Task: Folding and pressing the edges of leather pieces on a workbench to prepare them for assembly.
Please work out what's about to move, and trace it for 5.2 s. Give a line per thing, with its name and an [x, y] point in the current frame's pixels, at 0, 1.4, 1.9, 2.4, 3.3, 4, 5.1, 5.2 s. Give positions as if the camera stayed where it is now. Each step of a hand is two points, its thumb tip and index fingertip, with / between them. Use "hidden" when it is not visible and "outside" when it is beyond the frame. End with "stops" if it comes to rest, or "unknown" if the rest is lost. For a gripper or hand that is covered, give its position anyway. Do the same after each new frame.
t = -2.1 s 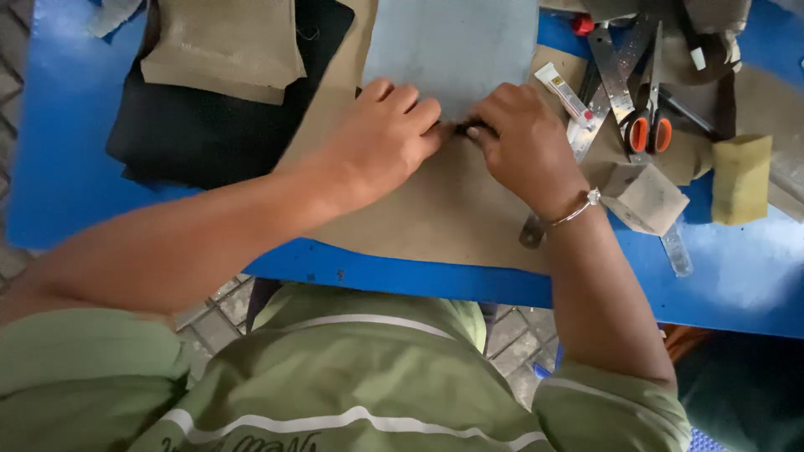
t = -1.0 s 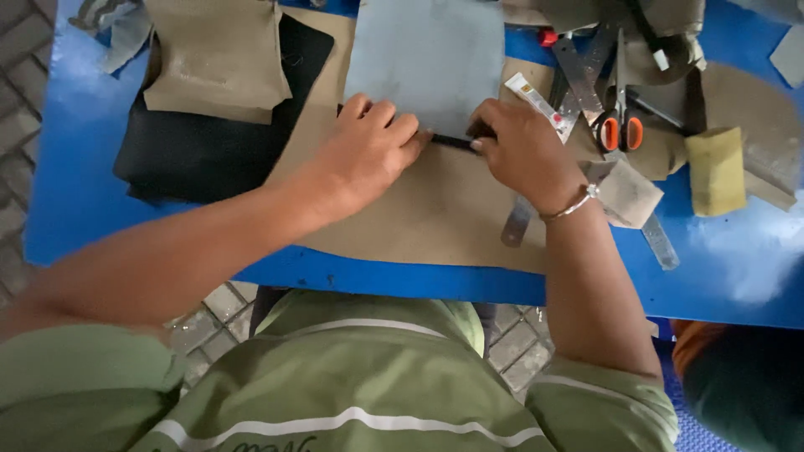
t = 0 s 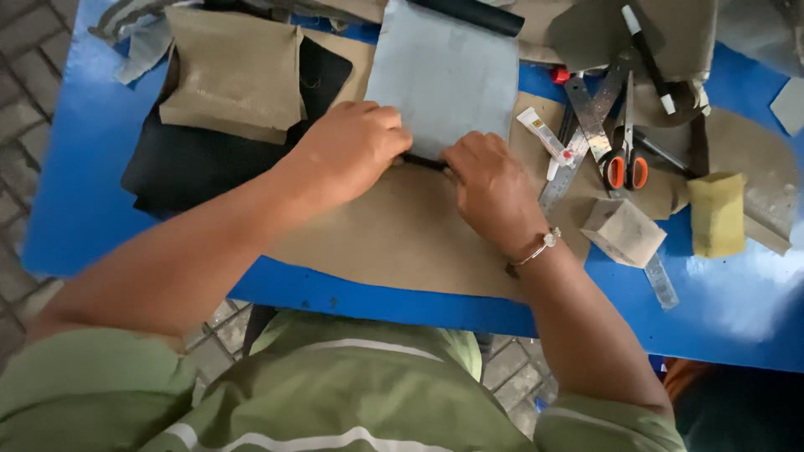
left hand: [392, 157]/[378, 158] [376, 148]/[385, 145] [362, 142]/[370, 142] [393, 154]/[372, 159] [350, 144]/[358, 163] [350, 141]/[385, 141] [361, 141]/[377, 149] [357, 142]/[376, 149]
right hand: [451, 164]/[450, 168] [446, 170]/[442, 166] [450, 166]/[443, 162] [448, 168]/[451, 171] [448, 165]/[442, 163] [457, 162]/[445, 157] [465, 163]/[457, 151] [467, 157]/[457, 153]

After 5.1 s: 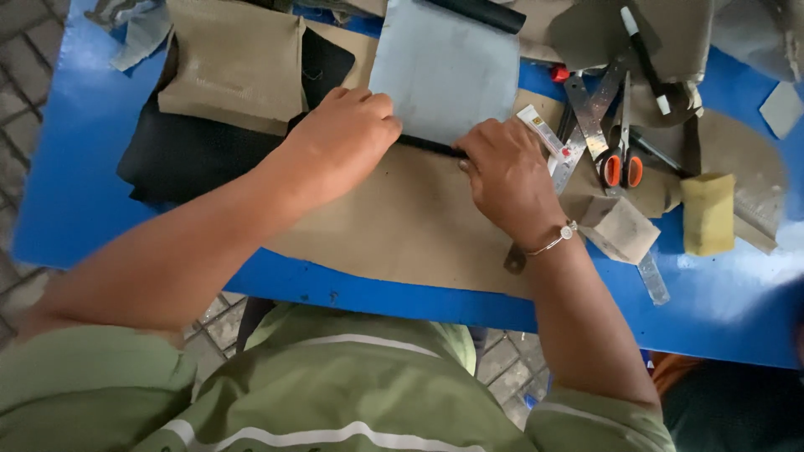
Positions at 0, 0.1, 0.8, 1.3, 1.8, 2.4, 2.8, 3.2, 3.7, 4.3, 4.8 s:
left hand: [363, 137]/[379, 146] [359, 138]/[378, 145] [357, 128]/[377, 133] [354, 131]/[376, 134] [371, 133]/[376, 137] [409, 143]/[374, 143] [381, 138]/[369, 145] [396, 123]/[386, 133] [370, 131]/[395, 128] [386, 135]/[410, 139] [387, 127]/[401, 136]
right hand: [466, 160]/[459, 149] [469, 154]/[459, 151] [470, 149]/[469, 148] [478, 151]/[468, 139] [471, 159]/[472, 154] [468, 159]/[472, 151] [475, 165]/[474, 154] [475, 157]/[477, 151] [481, 154]/[479, 149] [480, 146]/[484, 144] [475, 154]/[482, 142]

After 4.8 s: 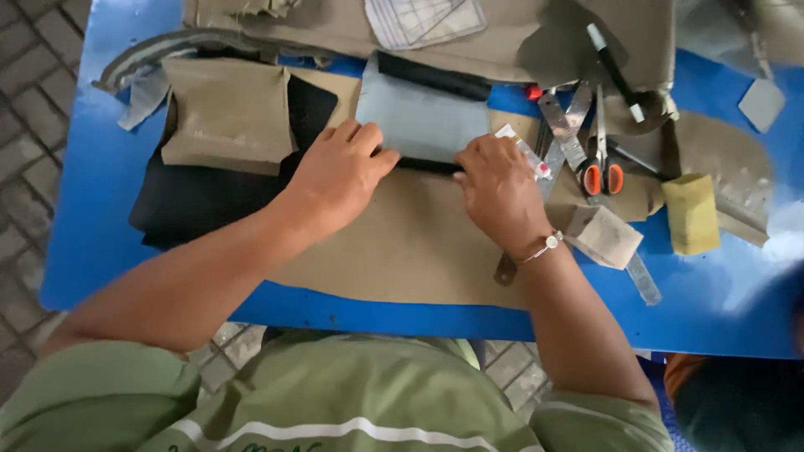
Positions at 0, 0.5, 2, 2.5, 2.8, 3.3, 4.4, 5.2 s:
left hand: [370, 160]/[384, 167] [372, 160]/[382, 159] [379, 142]/[367, 158] [386, 150]/[383, 142] [383, 137]/[378, 137] [379, 158]/[373, 160] [386, 148]/[370, 153] [380, 157]/[365, 161]
right hand: [455, 177]/[461, 165] [456, 169]/[461, 156] [457, 169]/[463, 151] [456, 172]/[464, 145] [451, 177]/[454, 150] [450, 174]/[452, 161] [456, 169]/[463, 153] [452, 177]/[451, 169]

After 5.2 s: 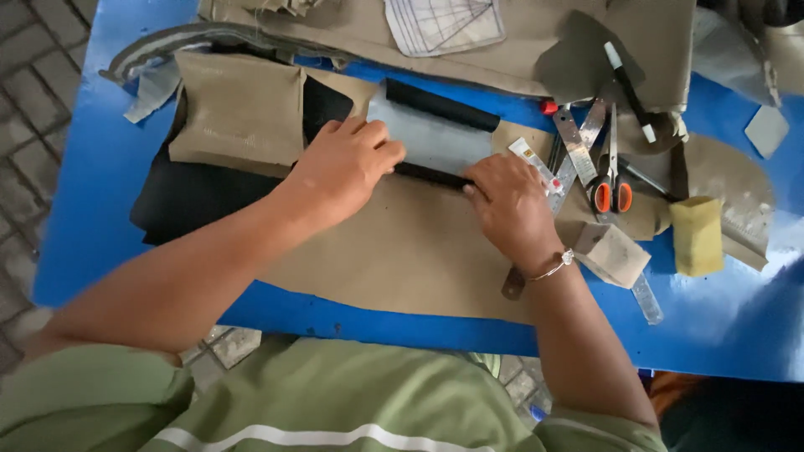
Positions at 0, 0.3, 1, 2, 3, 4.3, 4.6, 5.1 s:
black leather piece with grey backing: [431, 136] [433, 133] [434, 128] [436, 130] [439, 151] [424, 168] [424, 186] [424, 164]
left hand: [394, 164]/[378, 167] [397, 165]/[380, 173] [390, 143]/[387, 154] [397, 157]/[411, 150] [394, 171]/[411, 170] [394, 177]/[388, 180] [410, 181]/[389, 175] [429, 122]/[438, 124]
right hand: [465, 188]/[464, 179] [466, 185]/[466, 176] [447, 189]/[444, 171] [452, 186]/[449, 152] [472, 183]/[461, 169] [459, 154]/[463, 140] [462, 203]/[455, 182] [440, 221]/[445, 215]

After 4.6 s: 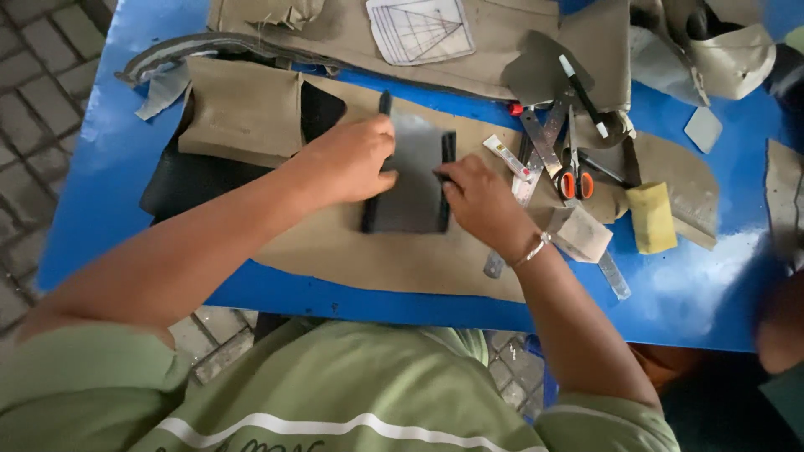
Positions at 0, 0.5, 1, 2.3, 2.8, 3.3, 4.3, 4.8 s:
black leather piece with grey backing: [412, 173] [413, 146] [439, 91] [434, 115] [435, 109] [434, 111] [432, 105] [431, 103]
left hand: [399, 169]/[380, 165] [415, 110]/[424, 111] [414, 147]/[394, 146] [381, 191]/[378, 197] [389, 169]/[373, 178] [383, 168]/[382, 176] [375, 164]/[377, 170] [383, 162]/[377, 168]
right hand: [446, 186]/[440, 169] [429, 196]/[433, 192] [436, 171]/[430, 157] [433, 192]/[429, 185] [431, 188]/[440, 179] [442, 178]/[439, 173] stops

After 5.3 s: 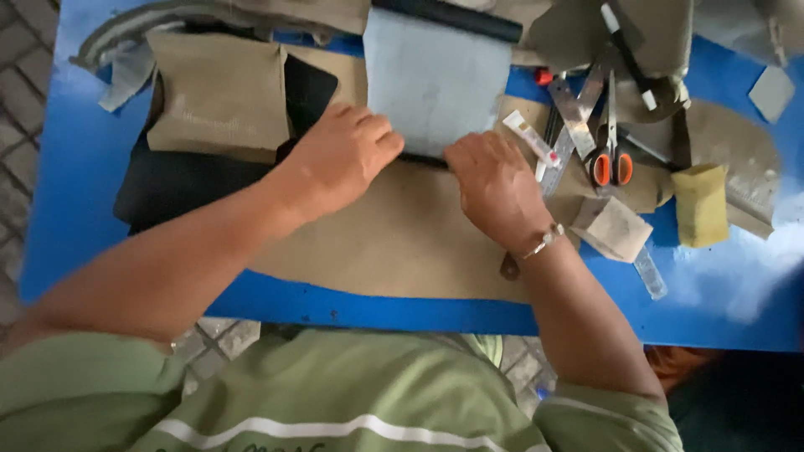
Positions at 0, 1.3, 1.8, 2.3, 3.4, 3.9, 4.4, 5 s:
left hand: [374, 153]/[376, 162] [373, 142]/[372, 151] [391, 154]/[377, 151] [392, 145]/[376, 147] [395, 130]/[378, 139] [394, 142]/[388, 128] [394, 142]/[389, 140] [394, 146]/[378, 148]
right hand: [457, 160]/[454, 165] [461, 161]/[455, 153] [468, 155]/[459, 159] [459, 162]/[457, 155] [464, 156]/[459, 143] [464, 150]/[456, 140] [470, 153]/[452, 152] [474, 153]/[457, 155]

